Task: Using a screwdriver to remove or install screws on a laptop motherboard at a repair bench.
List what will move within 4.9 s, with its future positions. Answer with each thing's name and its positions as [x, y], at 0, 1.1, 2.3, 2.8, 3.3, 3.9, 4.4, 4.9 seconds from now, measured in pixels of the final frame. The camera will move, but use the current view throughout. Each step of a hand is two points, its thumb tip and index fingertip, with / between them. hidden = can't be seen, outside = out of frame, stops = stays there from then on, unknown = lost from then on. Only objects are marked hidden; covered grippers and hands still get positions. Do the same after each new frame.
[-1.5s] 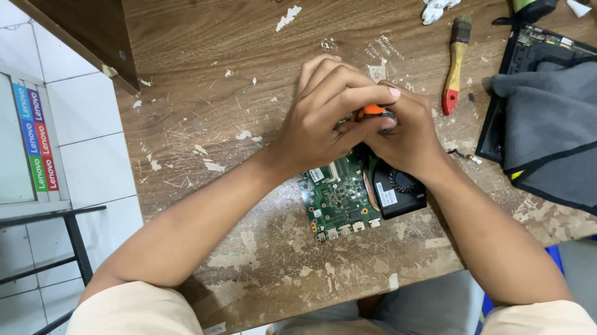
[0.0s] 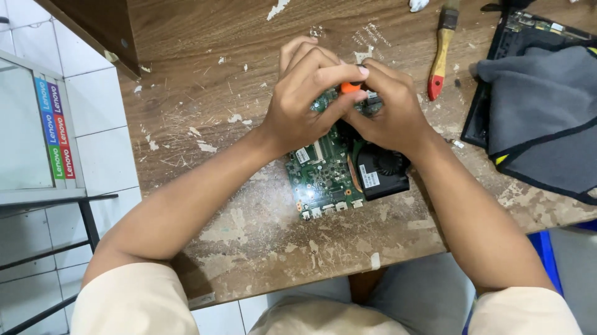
green laptop motherboard with fan: [341, 156] [342, 151] [341, 144] [338, 146] [346, 145] [348, 148] [347, 145] [343, 144]
left hand: [368, 92]/[362, 71] [344, 103]/[352, 58] [314, 89]/[314, 86] [313, 89]/[311, 86] [334, 96]/[322, 60] [355, 95]/[350, 75] [353, 93]/[352, 73] [351, 95]/[342, 63]
right hand: [341, 94]/[346, 92] [330, 99]/[340, 96] [333, 100]/[332, 92] [331, 103]/[337, 97] [336, 108]/[344, 101] [347, 99]/[336, 93] [339, 108]/[333, 100] [342, 107]/[329, 94]

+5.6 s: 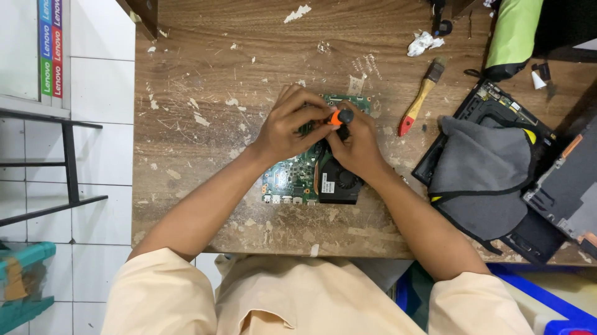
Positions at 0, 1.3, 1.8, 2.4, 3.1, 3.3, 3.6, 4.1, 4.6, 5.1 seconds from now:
orange and black screwdriver: [339, 118] [332, 116] [328, 116] [327, 117] [328, 119] [329, 119] [326, 116] [321, 121] [332, 108] [391, 107]
left hand: [337, 122]/[331, 118] [332, 121]/[334, 112] [330, 121]/[333, 112] [331, 123]/[333, 112] [333, 123]/[332, 110] [333, 123]/[329, 112] [330, 121]/[330, 113] [333, 123]/[326, 113] [333, 119]/[341, 103] [320, 128]/[334, 106]
right hand: [326, 120]/[325, 119] [320, 120]/[319, 117] [322, 122]/[315, 117] [325, 124]/[318, 115] [323, 122]/[318, 117] [321, 122]/[317, 117] [324, 120]/[320, 116] [321, 123]/[318, 115] [324, 122]/[343, 96] [367, 125]/[423, 98]

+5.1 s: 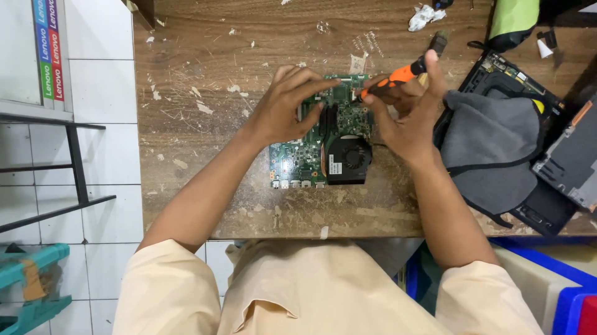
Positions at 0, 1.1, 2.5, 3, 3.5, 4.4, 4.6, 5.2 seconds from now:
orange and black screwdriver: [396, 77] [373, 90] [344, 98] [353, 98] stops
left hand: [324, 107]/[338, 83] [329, 139]/[345, 88] stops
right hand: [372, 99]/[429, 63] [359, 103]/[398, 71] [342, 111]/[343, 89] [340, 108]/[358, 85] [338, 104]/[359, 76] [338, 103]/[362, 77] [334, 106]/[348, 73] [346, 107]/[365, 79]

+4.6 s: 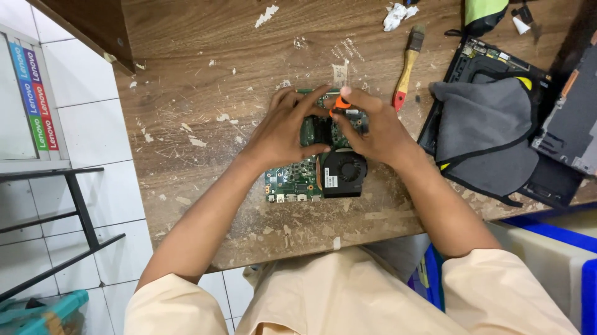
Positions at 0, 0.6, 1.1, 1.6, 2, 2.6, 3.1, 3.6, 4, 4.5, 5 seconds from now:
right hand: [326, 118]/[334, 85] [338, 116]/[352, 87] [329, 118]/[348, 83] [336, 114]/[355, 80] [330, 116]/[347, 91] [331, 114]/[356, 79] [334, 114]/[361, 82] [334, 115]/[353, 85] [333, 116]/[355, 82] [336, 114]/[359, 83] [330, 119]/[346, 91]

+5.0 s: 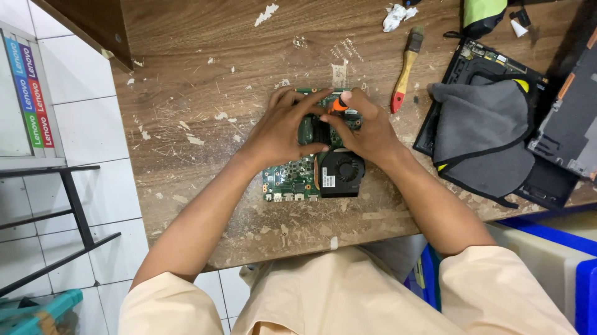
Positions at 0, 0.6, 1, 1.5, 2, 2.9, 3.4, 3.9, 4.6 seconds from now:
orange and black screwdriver: [339, 104] [349, 94] [339, 102] [345, 102] [345, 102] [349, 96] [345, 101] stops
right hand: [329, 118]/[345, 91] [340, 111]/[364, 76] [332, 115]/[343, 84] [332, 114]/[355, 82] [337, 116]/[355, 82] [340, 112]/[364, 77] [339, 116]/[358, 82] [339, 117]/[357, 85] [333, 119]/[349, 88]

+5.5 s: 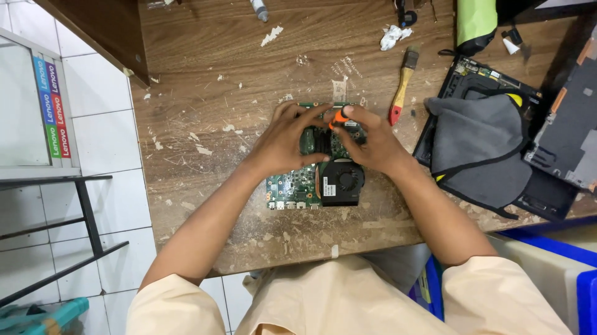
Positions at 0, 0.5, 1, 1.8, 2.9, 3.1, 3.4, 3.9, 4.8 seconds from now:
orange and black screwdriver: [340, 117] [350, 108] [347, 113] [355, 113] [340, 135] [338, 137] [325, 152] stops
left hand: [327, 159]/[329, 107] [327, 159]/[330, 107] [326, 158]/[329, 107] [327, 159]/[330, 108] [317, 147]/[332, 113] [315, 148]/[327, 132] [311, 150]/[313, 157] [297, 128]/[311, 131] [324, 165]/[334, 153]
right hand: [328, 129]/[338, 103] [338, 126]/[361, 98] [341, 126]/[361, 103] [340, 124]/[371, 104] [331, 151]/[357, 124] [329, 153]/[352, 127] [322, 162]/[331, 143] [328, 158]/[331, 148] [326, 157]/[326, 148]

